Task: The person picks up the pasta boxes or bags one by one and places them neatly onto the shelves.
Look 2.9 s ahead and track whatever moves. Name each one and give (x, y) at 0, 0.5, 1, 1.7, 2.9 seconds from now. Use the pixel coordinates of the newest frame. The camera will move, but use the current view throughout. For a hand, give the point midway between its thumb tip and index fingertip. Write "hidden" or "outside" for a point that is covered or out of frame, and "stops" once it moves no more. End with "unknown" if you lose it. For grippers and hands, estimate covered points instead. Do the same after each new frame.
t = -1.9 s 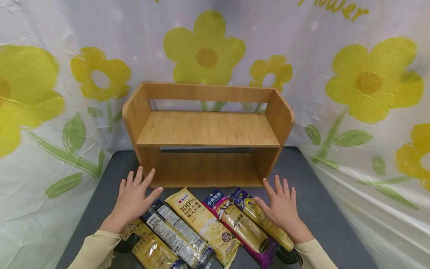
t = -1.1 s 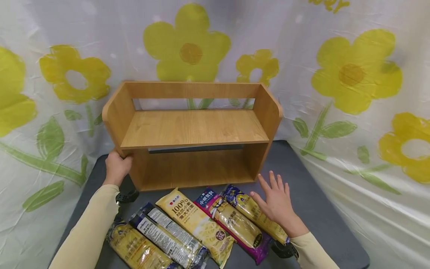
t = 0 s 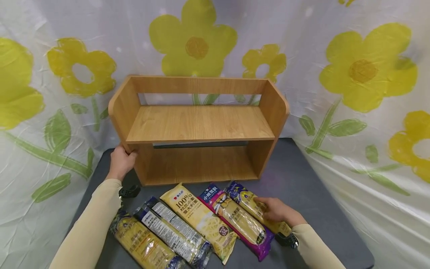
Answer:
yellow spaghetti bag with blue ends: (259, 212) (258, 211) (262, 213) (262, 202) (156, 134)
right hand: (255, 206) (255, 208) (257, 211) (257, 197) (158, 124)

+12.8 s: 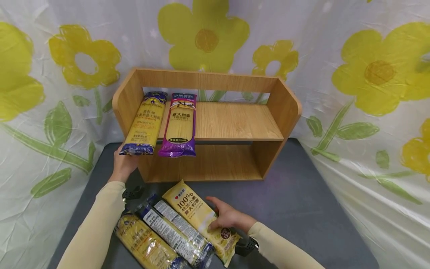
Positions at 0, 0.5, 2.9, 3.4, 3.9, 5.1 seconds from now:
pale yellow 100% pasta bag: (201, 220) (201, 221) (212, 124) stops
right hand: (204, 212) (203, 228) (210, 122) (209, 122) (224, 122) (196, 215)

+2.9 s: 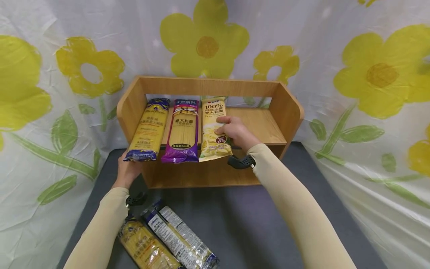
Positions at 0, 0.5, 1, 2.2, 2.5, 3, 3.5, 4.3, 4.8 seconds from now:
blue spaghetti bag with white label panels: (180, 238) (180, 238) (180, 238) (180, 238) (177, 236) (173, 237) (177, 239) (247, 234) (288, 206)
right hand: (212, 127) (211, 127) (226, 127) (200, 220) (182, 231) (178, 232) (178, 237) (242, 232) (281, 197)

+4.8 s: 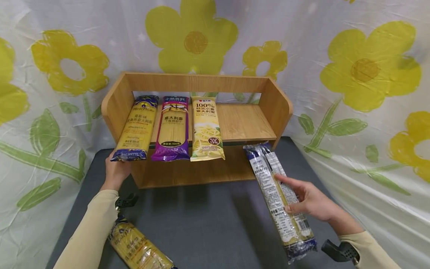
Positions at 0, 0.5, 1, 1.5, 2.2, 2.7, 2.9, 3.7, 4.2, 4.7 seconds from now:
blue spaghetti bag with white label panels: (280, 200) (256, 140) (235, 126) stops
yellow spaghetti bag with blue ends: (138, 251) (138, 251) (138, 251) (138, 251) (138, 251) (138, 251) (138, 251) (138, 251) (139, 251) (179, 244)
right hand: (273, 192) (251, 131) (234, 118) (234, 115) (242, 117) (258, 162) (242, 182) (159, 234) (140, 251) unknown

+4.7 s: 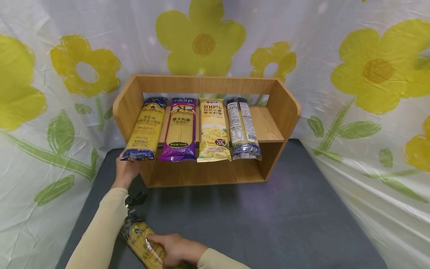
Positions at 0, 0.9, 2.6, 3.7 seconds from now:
yellow spaghetti bag with blue ends: (185, 244) (252, 237) (274, 139) hidden

